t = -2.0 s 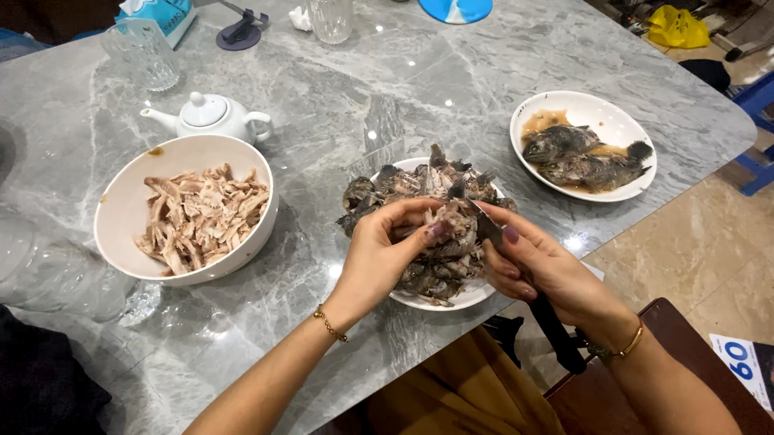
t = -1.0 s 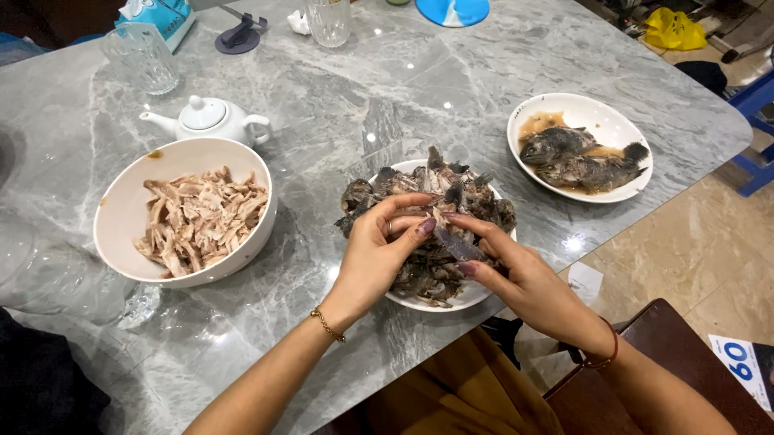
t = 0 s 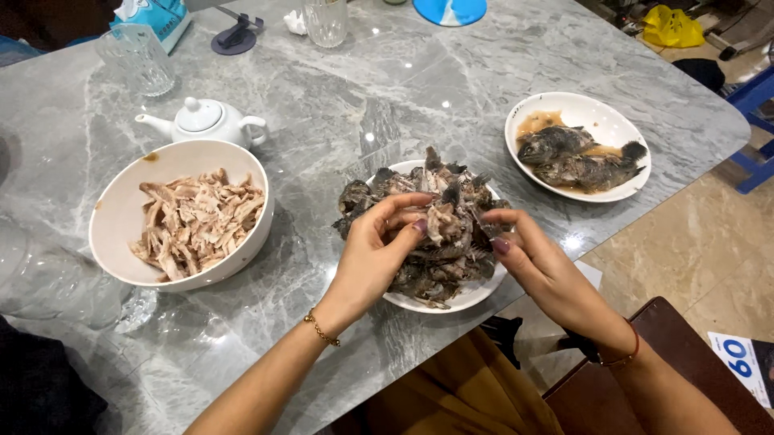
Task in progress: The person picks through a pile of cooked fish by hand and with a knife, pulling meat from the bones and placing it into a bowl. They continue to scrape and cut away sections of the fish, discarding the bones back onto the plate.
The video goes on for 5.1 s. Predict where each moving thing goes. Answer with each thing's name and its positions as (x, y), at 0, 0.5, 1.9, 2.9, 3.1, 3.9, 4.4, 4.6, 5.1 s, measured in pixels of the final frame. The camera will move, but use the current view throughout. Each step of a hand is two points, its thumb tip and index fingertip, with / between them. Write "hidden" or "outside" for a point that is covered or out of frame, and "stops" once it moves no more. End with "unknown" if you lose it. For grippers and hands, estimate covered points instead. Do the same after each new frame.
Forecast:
black-handled knife: (537, 292) (531, 302) (504, 295) (492, 293) (487, 298) (500, 304) (511, 300) (513, 301) (519, 300)
pale chunk of fish meat: (439, 221) (429, 215) (434, 220) (424, 215) (427, 216) (432, 217) (436, 223) (438, 222) (383, 184)
left hand: (420, 227)/(430, 200) (420, 218)/(423, 204) (424, 224)/(425, 213) (416, 216)/(420, 203) (417, 219)/(416, 199) (418, 217)/(420, 200) (427, 224)/(429, 211) (425, 224)/(428, 210) (371, 189)/(376, 174)
right hand: (496, 244)/(485, 217) (492, 245)/(467, 224) (477, 241)/(446, 220) (456, 263)/(441, 222) (458, 270)/(442, 224) (471, 262)/(448, 232) (487, 250)/(457, 227) (492, 249)/(459, 220) (504, 248)/(473, 216)

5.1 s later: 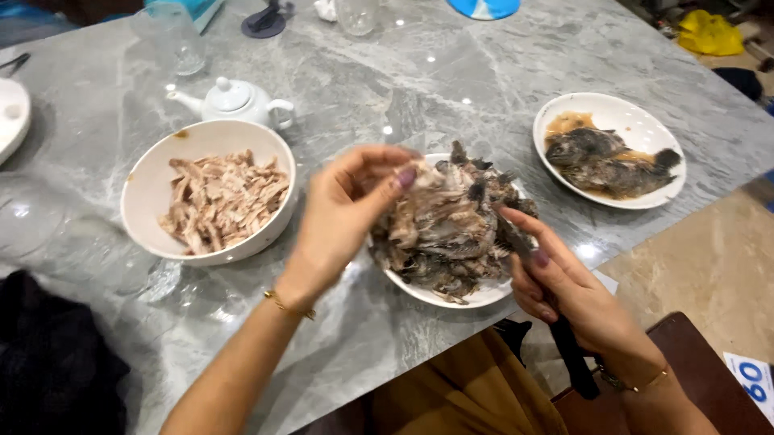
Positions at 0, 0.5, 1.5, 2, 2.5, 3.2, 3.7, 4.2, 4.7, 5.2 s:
black-handled knife: (547, 304) (551, 306) (559, 308) (548, 302) (553, 290) (539, 298) (543, 300) (564, 303) (542, 309) (543, 306)
left hand: (407, 179)/(412, 164) (216, 140)/(216, 147) (452, 237)/(448, 214) (453, 232)/(453, 209) (455, 230)/(466, 215) (452, 227)/(461, 217) (458, 238)/(469, 218) (447, 225)/(457, 205) (453, 226)/(465, 212) (459, 236)/(467, 219)
right hand: (537, 250)/(504, 215) (544, 249)/(507, 217) (507, 277)/(494, 218) (503, 269)/(491, 217) (513, 252)/(502, 204) (497, 268)/(490, 215) (497, 263)/(490, 216) (519, 262)/(515, 219) (495, 274)/(484, 220) (499, 274)/(488, 220)

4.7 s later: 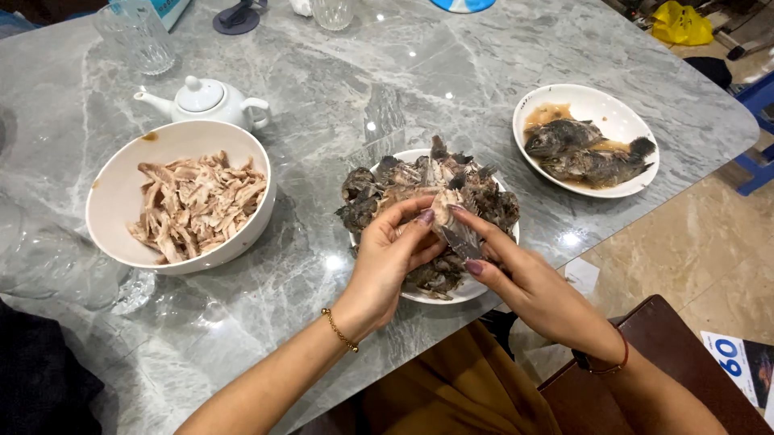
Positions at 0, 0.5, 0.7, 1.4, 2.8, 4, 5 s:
black-handled knife: (516, 294) (518, 291) (520, 292) (529, 296) (554, 288) (513, 291) (517, 306)
fish section with gray skin and bones: (447, 219) (450, 219) (451, 222) (457, 225) (462, 233) (443, 245) (443, 245)
small white piece of fish meat: hidden hidden hidden hidden (497, 187) (441, 215) (437, 220)
left hand: (427, 217)/(438, 202) (434, 227)/(441, 210) (438, 234)/(443, 217) (438, 234)/(442, 216) (437, 237)/(434, 213) (429, 229)/(434, 216) (432, 220)/(437, 227)
right hand: (470, 262)/(457, 210) (474, 262)/(461, 209) (475, 261)/(462, 209) (495, 243)/(465, 216) (539, 227)/(507, 200) (461, 274)/(459, 217) (480, 267)/(459, 220)

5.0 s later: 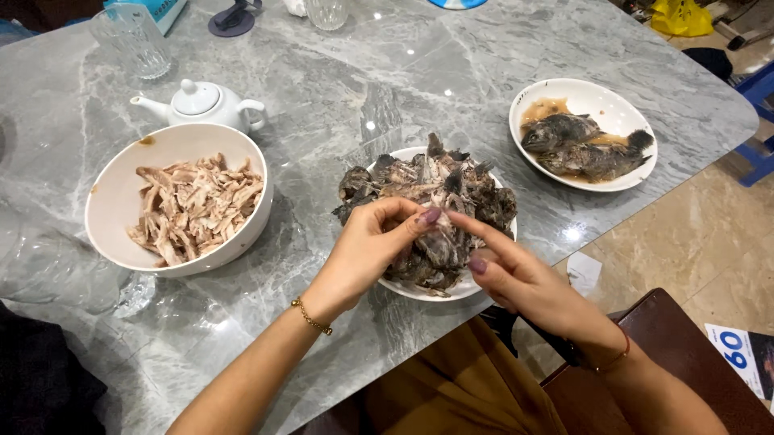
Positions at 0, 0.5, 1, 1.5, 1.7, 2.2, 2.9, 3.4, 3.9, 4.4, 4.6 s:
black-handled knife: (514, 301) (515, 308) (504, 314) (507, 325) (507, 324) (508, 327) (505, 332) (492, 322) (518, 318) (515, 325) (510, 328)
small white piece of fish meat: (433, 216) (450, 218) (455, 227) (456, 237) (457, 239) (458, 241) (456, 238) (438, 231) (206, 165) hidden hidden
left hand: (428, 217)/(434, 224) (428, 223)/(442, 208) (440, 236)/(441, 232) (442, 245)/(447, 229) (440, 242)/(449, 232) (442, 249)/(449, 238) (450, 248)/(454, 236) (430, 235)/(435, 228) (211, 161)/(206, 155) (414, 232)/(404, 206) (414, 233)/(405, 217)
right hand: (476, 263)/(456, 216) (502, 253)/(468, 220) (482, 273)/(468, 227) (491, 277)/(466, 238) (497, 275)/(466, 240) (499, 273)/(471, 241) (497, 272)/(462, 241) (479, 289)/(459, 242) (506, 278)/(486, 232) (493, 283)/(473, 240) (488, 287)/(470, 241)

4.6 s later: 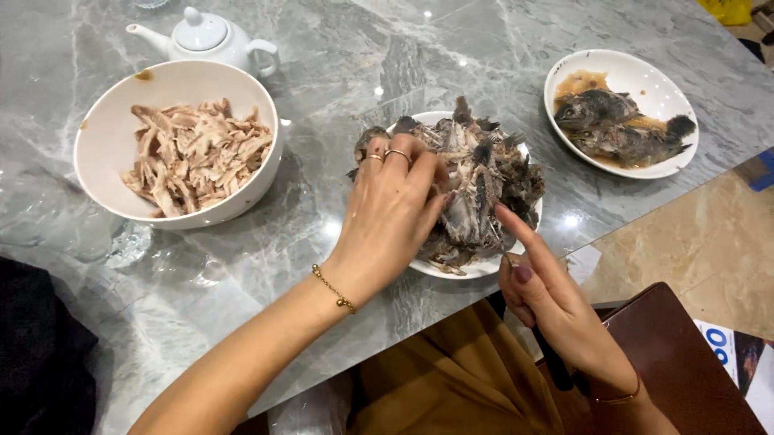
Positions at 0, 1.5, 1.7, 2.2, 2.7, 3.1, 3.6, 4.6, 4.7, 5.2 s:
black-handled knife: (532, 309) (529, 306) (529, 306) (526, 311) (520, 314) (522, 317) (530, 322) (536, 313) (537, 316) (547, 320)
fish section with gray skin and bones: (462, 210) (492, 220) (492, 221) (485, 222) hidden hidden hidden hidden hidden hidden
small sliver of fish meat: hidden (505, 197) (506, 196) (487, 203) (480, 210) (480, 211) (481, 212) (487, 214) (487, 213) (496, 213)
left hand: (441, 198)/(434, 179) (481, 231)/(475, 228) (478, 226)/(468, 220) (467, 215)/(460, 193) (473, 228)/(464, 196) (476, 229)/(462, 194) (475, 228)/(462, 195) (478, 234)/(474, 208) (485, 231)/(474, 206) (480, 229)/(467, 201)
right hand: (515, 264)/(498, 213) (539, 244)/(507, 202) (539, 241)/(506, 202) (521, 264)/(504, 214) (501, 281)/(500, 226) (506, 275)/(499, 225) (518, 268)/(498, 226) (520, 258)/(493, 219) (524, 256)/(493, 220) (542, 245)/(499, 216)

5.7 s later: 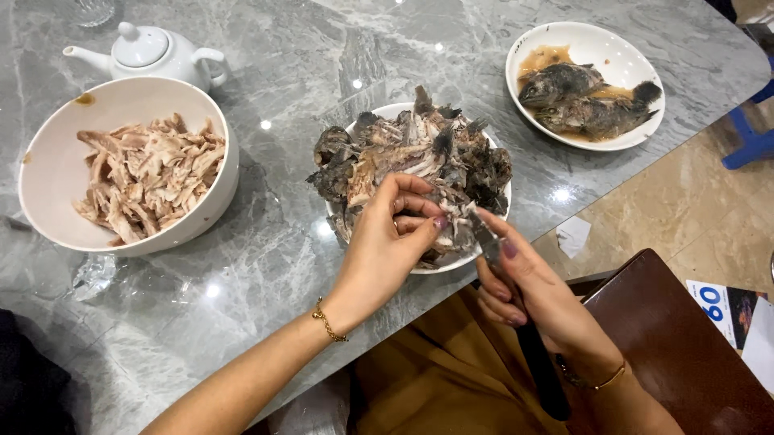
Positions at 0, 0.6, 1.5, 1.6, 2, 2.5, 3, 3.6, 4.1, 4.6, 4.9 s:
small sliver of fish meat: (467, 210) (473, 209) (460, 212) (459, 212) (459, 213) (459, 216) (446, 210) (450, 215) (452, 212) (436, 194) (394, 169)
left hand: (438, 221)/(427, 191) (413, 200)/(414, 176) (447, 225)/(448, 208) (446, 226)/(447, 207) (447, 230)/(450, 208) (440, 227)/(446, 210) (437, 214)/(437, 207) (416, 201)/(407, 196) (446, 224)/(442, 209) (420, 205)/(425, 193) (386, 182)/(386, 177)
right hand: (508, 244)/(473, 214) (524, 232)/(482, 231) (509, 227)/(484, 247) (509, 228)/(484, 248) (510, 228)/(482, 247) (509, 230)/(487, 255) (501, 237)/(451, 218) (503, 235)/(459, 223) (505, 232)/(476, 249) (506, 236)/(455, 214) (512, 238)/(461, 214)

